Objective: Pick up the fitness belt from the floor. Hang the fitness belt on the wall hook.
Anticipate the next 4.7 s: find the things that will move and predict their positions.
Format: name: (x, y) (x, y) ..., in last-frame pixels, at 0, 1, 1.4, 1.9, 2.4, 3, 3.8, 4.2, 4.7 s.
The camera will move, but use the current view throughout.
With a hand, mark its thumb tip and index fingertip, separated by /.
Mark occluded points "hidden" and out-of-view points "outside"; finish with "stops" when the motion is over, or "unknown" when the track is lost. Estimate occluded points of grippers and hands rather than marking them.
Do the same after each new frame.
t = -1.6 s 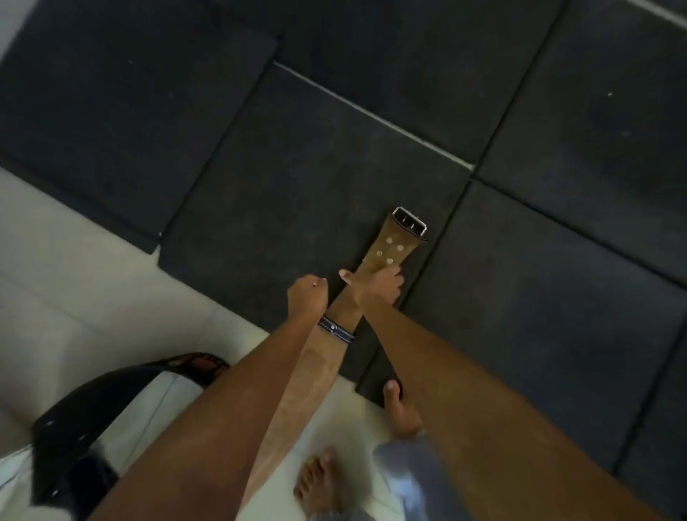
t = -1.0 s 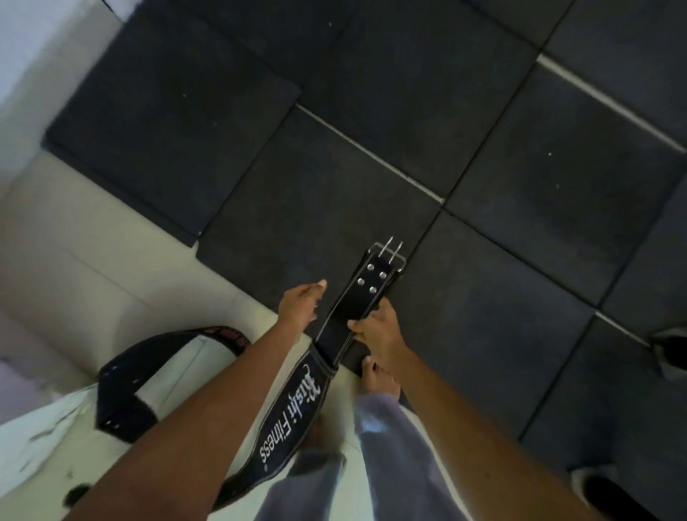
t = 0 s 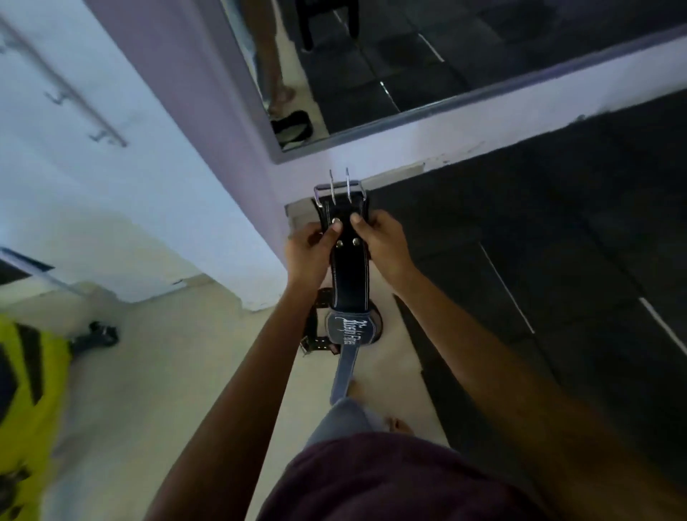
black Rishi Fitness leather belt: (350, 320) (216, 370) (194, 356) (183, 388) (192, 381) (163, 393) (13, 282) outside outside
left hand: (339, 222)/(338, 235) (103, 229)/(122, 239) (187, 316)/(183, 294) (67, 260)/(70, 249) (176, 336)/(168, 335) (79, 284)/(62, 261) outside unknown
right hand: (350, 219)/(353, 227) (193, 323)/(202, 317) (93, 228)/(134, 234) (117, 280)/(128, 277) (124, 267)/(142, 266) (105, 277)/(123, 234) outside unknown

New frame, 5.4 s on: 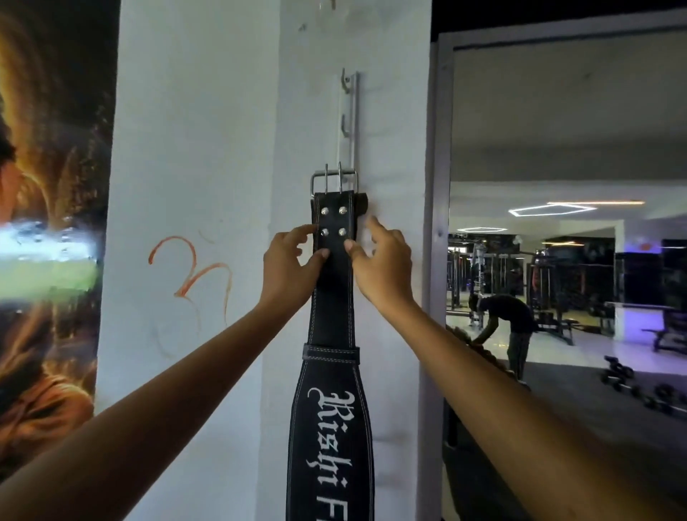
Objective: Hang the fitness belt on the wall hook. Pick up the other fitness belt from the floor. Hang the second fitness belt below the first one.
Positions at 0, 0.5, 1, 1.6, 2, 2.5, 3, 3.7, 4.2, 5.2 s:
black Rishi Fitness leather belt: (331, 414) outside stops
left hand: (325, 249)/(315, 225) (388, 503)/(386, 508) outside outside unknown
right hand: (348, 240)/(368, 215) (404, 517)/outside outside outside outside outside outside outside outside outside

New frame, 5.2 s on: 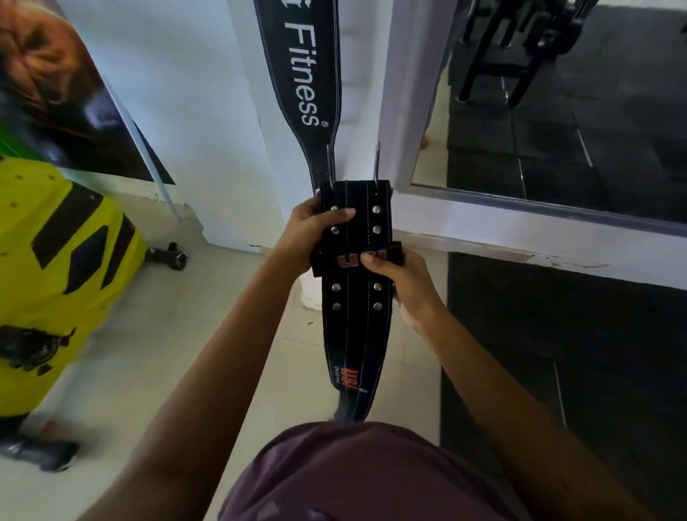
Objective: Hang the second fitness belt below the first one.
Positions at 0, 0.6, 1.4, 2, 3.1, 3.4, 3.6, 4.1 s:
black USI belt with red logo: (357, 312) (370, 295) (363, 312) (343, 309) outside outside outside outside
left hand: (351, 217)/(348, 209) (363, 264)/(356, 252) (353, 231)/(357, 244) (332, 218)/(341, 232) unknown
right hand: (363, 259)/(363, 249) (377, 258)/(378, 251) (375, 247)/(372, 245) (369, 210)/(362, 223) unknown

